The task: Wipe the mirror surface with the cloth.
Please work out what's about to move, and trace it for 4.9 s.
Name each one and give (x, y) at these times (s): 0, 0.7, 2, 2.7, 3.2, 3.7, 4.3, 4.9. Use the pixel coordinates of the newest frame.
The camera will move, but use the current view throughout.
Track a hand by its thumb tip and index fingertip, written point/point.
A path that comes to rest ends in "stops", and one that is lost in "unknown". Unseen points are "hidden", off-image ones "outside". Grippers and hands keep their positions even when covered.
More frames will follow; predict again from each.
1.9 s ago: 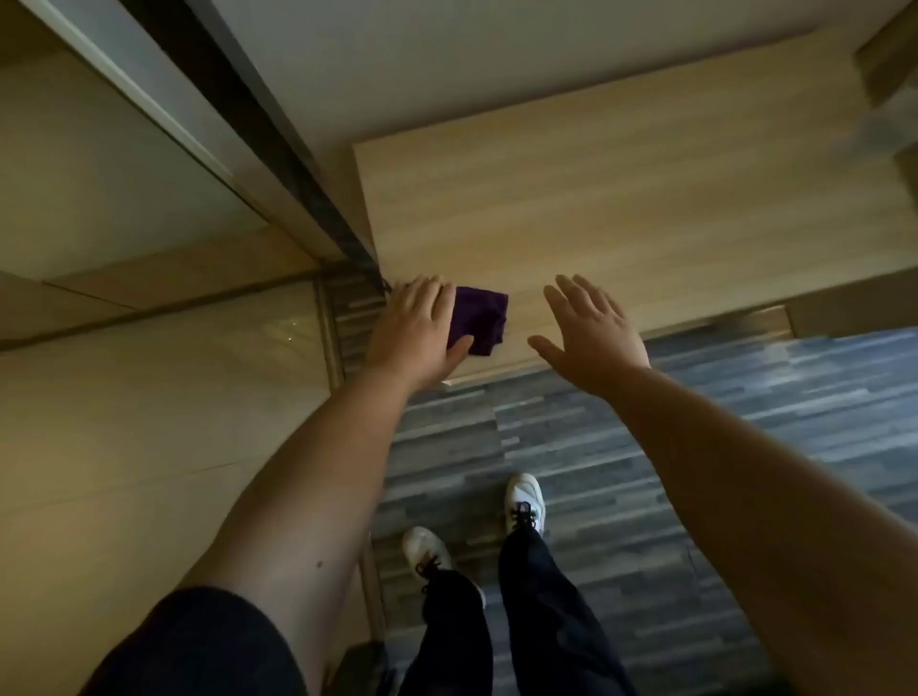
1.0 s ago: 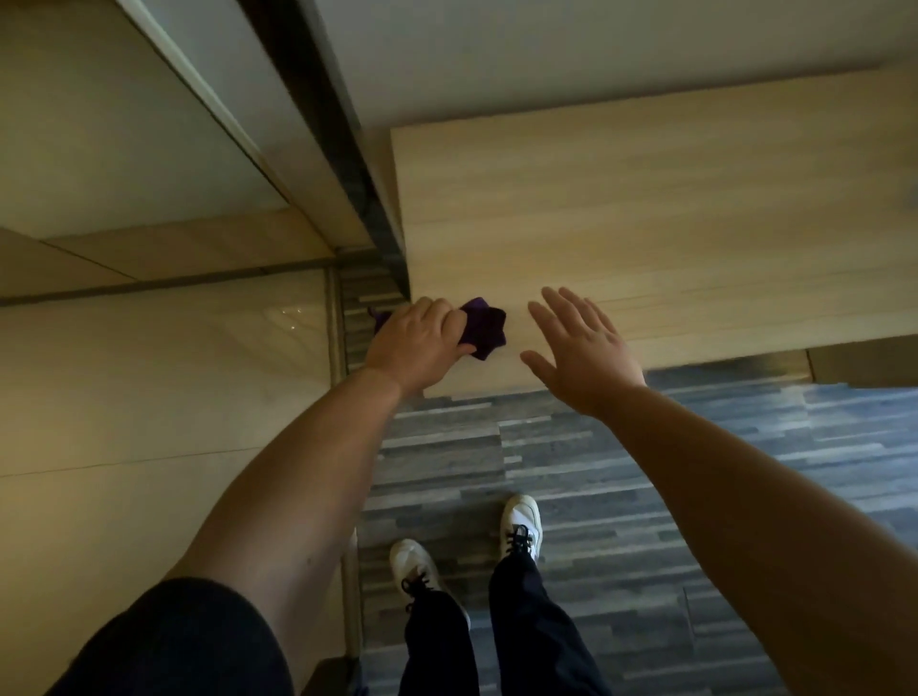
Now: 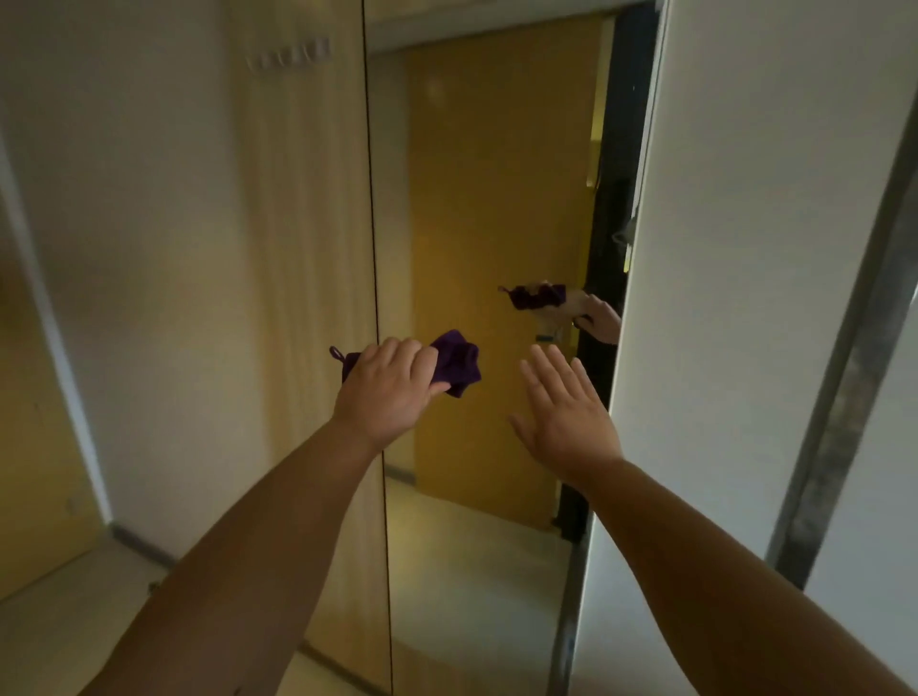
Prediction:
purple cloth: (417, 367) (418, 200) (410, 55) (405, 227) (461, 54) (465, 264) (501, 51) (519, 205)
left hand: (443, 379)/(416, 357) (438, 208)/(416, 194) (423, 61)/(418, 20) (416, 229)/(418, 213) (483, 63)/(477, 20) (485, 286)/(488, 252) (522, 52)/(517, 21) (543, 219)/(544, 182)
right hand: (507, 408)/(523, 361) (502, 223)/(512, 187) (491, 159)/(509, 120) (526, 147)/(537, 121) (533, 151)/(540, 121) (570, 144)/(585, 112) (589, 151)/(607, 116) (600, 144)/(609, 117)

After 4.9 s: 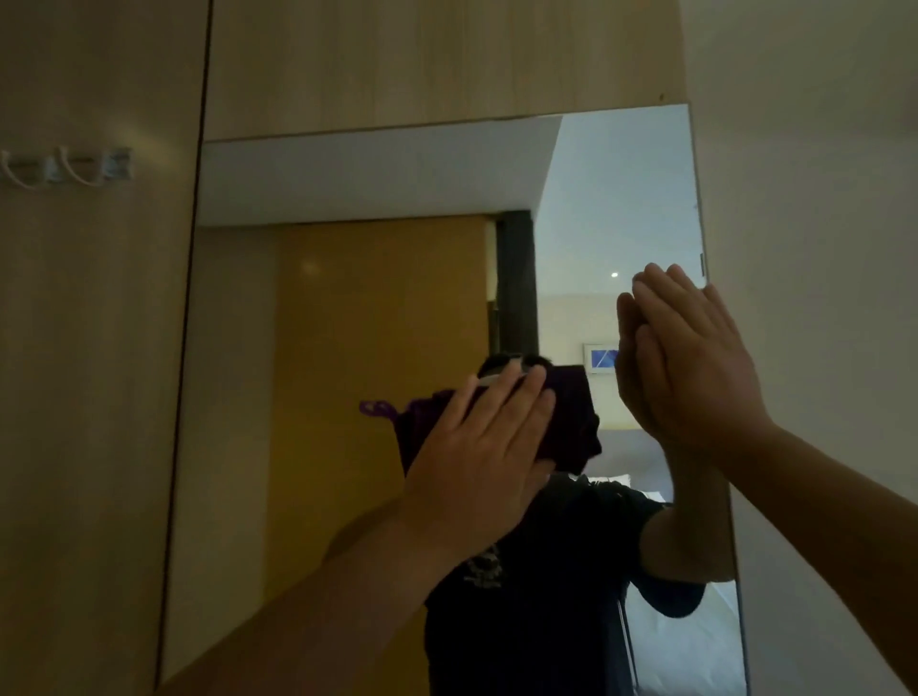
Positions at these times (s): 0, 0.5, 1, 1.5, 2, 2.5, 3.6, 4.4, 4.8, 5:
purple cloth: (501, 426) (508, 458) (594, 127) (657, 499) (631, 564) (286, 580) outside (353, 421) (359, 695) outside
left hand: (546, 451)/(537, 383) (548, 467)/(544, 427) (638, 132)/(626, 87) (708, 540)/(706, 469) (669, 566)/(682, 536) (332, 588)/(337, 540) outside/(285, 679) (377, 440)/(388, 397) outside/(409, 663) outside
right hand: (647, 327)/(638, 287) (749, 322)/(768, 275) (748, 327)/(768, 275) (762, 348)/(768, 303) (753, 357)/(755, 311) (459, 531)/(468, 459) (439, 562)/(456, 492) (532, 595)/(560, 523) (539, 588)/(558, 521) (543, 587)/(559, 520)

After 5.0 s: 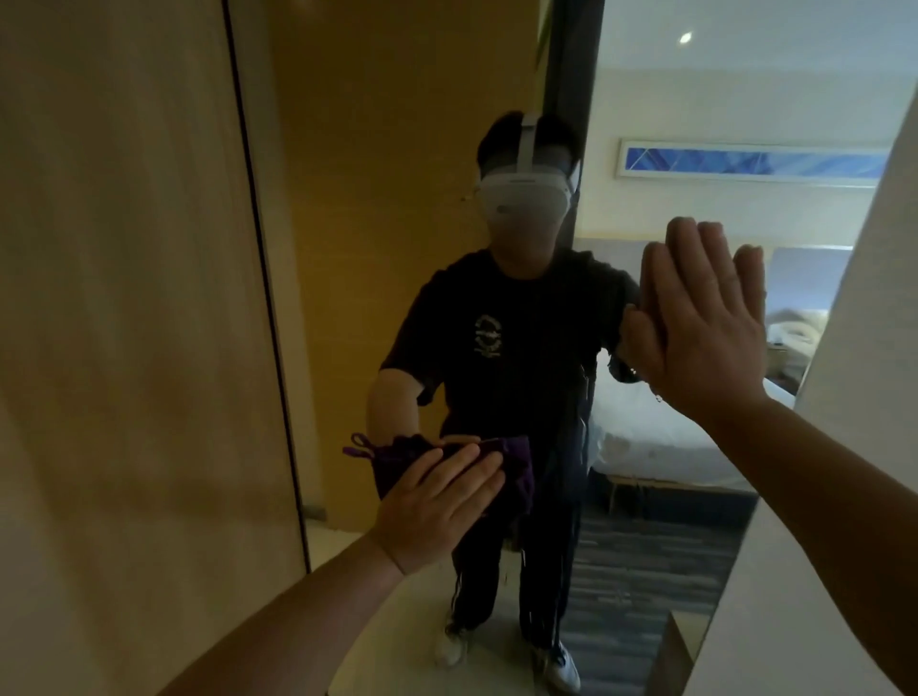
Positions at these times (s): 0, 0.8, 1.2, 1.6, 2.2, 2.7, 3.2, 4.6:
purple cloth: (453, 475) (581, 180) (529, 477) (567, 389) (679, 346) (659, 426) (744, 311) (357, 534)
left hand: (480, 491)/(502, 464) (633, 206)/(639, 137) (554, 494)/(583, 460) (592, 390)/(621, 362) (719, 379)/(752, 328) (682, 428)/(719, 407) (785, 328)/(817, 284) (388, 531)/(407, 507)
right hand: (639, 302)/(666, 243) (714, 328)/(753, 264) (719, 325)/(754, 264) (794, 320)/(812, 256) (841, 310)/(891, 248) (858, 318)/(889, 254) (854, 320)/(883, 257) (517, 526)/(522, 461)

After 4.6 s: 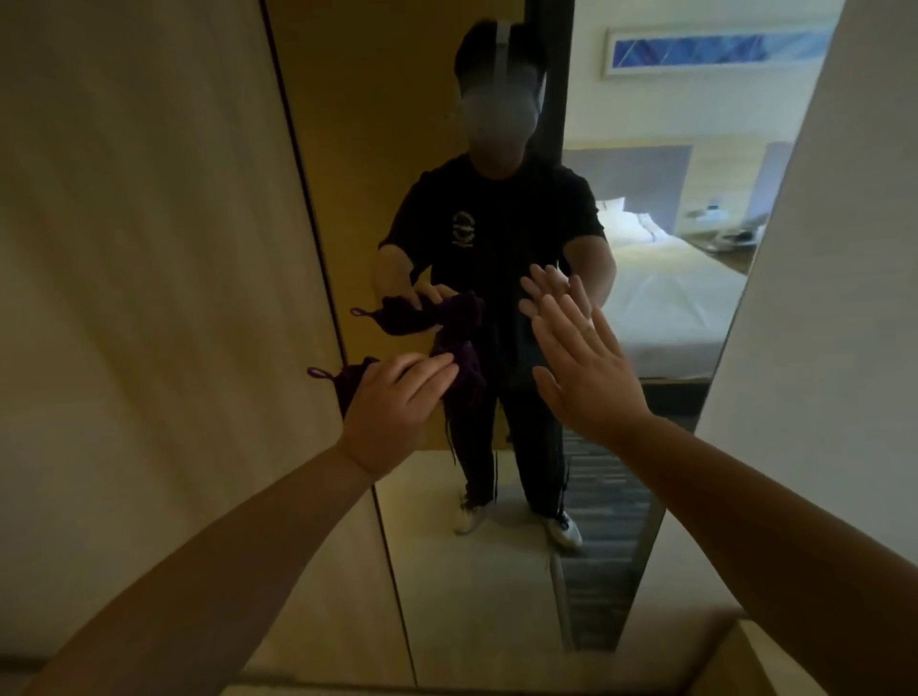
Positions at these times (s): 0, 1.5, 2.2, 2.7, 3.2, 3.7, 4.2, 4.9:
purple cloth: (409, 385) (404, 465) (413, 342) (418, 508) (484, 323) (493, 471) (500, 454) (543, 477)
left hand: (432, 382)/(447, 360) (420, 465)/(419, 439) (436, 349)/(438, 317) (437, 514)/(447, 500) (505, 333)/(510, 296) (515, 485)/(523, 460) (512, 451)/(525, 442) (559, 492)/(577, 471)
right hand: (537, 364)/(536, 317) (528, 430)/(551, 389) (531, 423)/(553, 383) (551, 427)/(570, 390) (583, 424)/(602, 386) (595, 436)/(607, 401) (616, 435)/(635, 400) (622, 436)/(633, 401)

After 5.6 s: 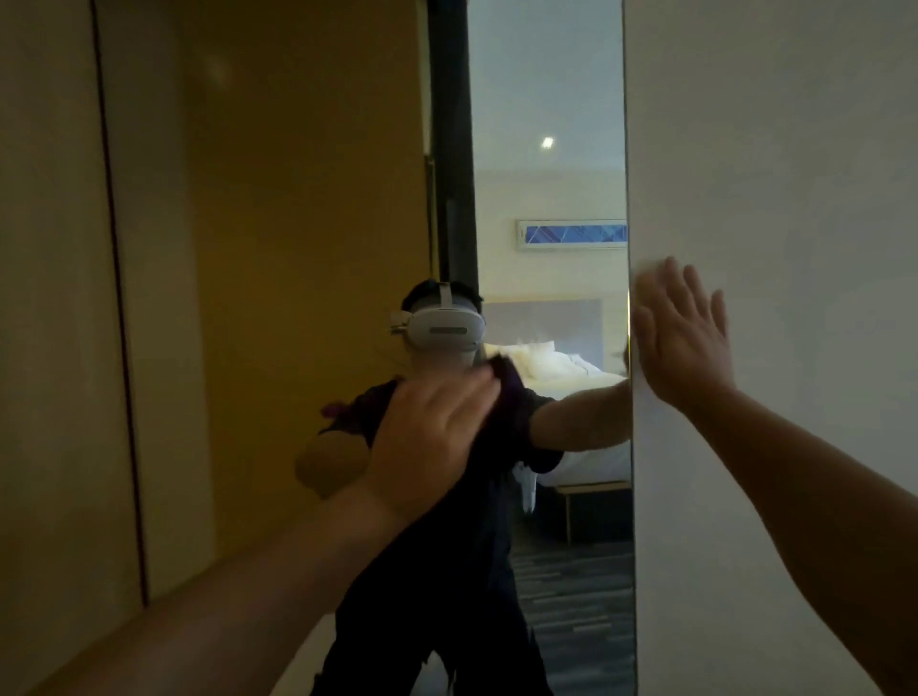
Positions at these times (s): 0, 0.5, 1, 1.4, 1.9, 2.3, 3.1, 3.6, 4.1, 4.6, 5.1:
purple cloth: (448, 412) (502, 201) (524, 429) (552, 118) (579, 427) (565, 483) (127, 530) (154, 459) outside (258, 572) (329, 590)
left hand: (463, 407)/(485, 376) (545, 214)/(545, 171) (553, 433)/(571, 404) (593, 118)/(590, 82) (606, 447)/(626, 408) (587, 494)/(611, 469) (158, 528)/(181, 486) (223, 456)/(193, 424) outside (279, 570)/(301, 545) (358, 602)/(383, 566)
right hand: (639, 308)/(650, 267) (639, 323)/(653, 277) (641, 322)/(647, 280) (640, 324)/(649, 279) (641, 325)/(650, 281) (647, 317)/(650, 278) (323, 583)/(332, 511) (349, 546)/(360, 482) (350, 550)/(358, 484) (424, 531)/(423, 466) (456, 513)/(458, 462)

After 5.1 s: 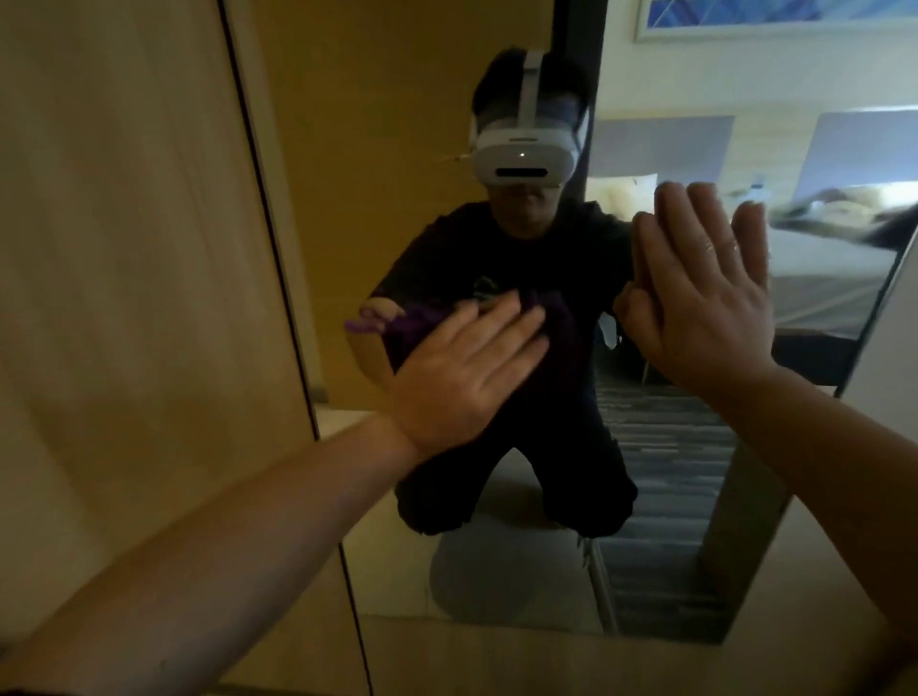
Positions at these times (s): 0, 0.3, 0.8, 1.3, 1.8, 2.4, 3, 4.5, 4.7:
purple cloth: (480, 347) (476, 459) (574, 101) (556, 463) (663, 219) (624, 476) (787, 195) (429, 579) (392, 568)
left hand: (511, 361)/(542, 328) (502, 474)/(532, 449) (613, 115)/(639, 62) (583, 485)/(614, 462) (694, 204)/(728, 174) (658, 494)/(689, 466) (822, 192)/(858, 159) (446, 577)/(469, 547) (407, 565)/(429, 539)
right hand: (636, 278)/(654, 209) (643, 278)/(657, 210) (756, 277)/(789, 205) (763, 275)/(790, 205) (813, 290)/(835, 223) (831, 289)/(840, 224) outside (547, 505)/(539, 452) (512, 505)/(504, 454)

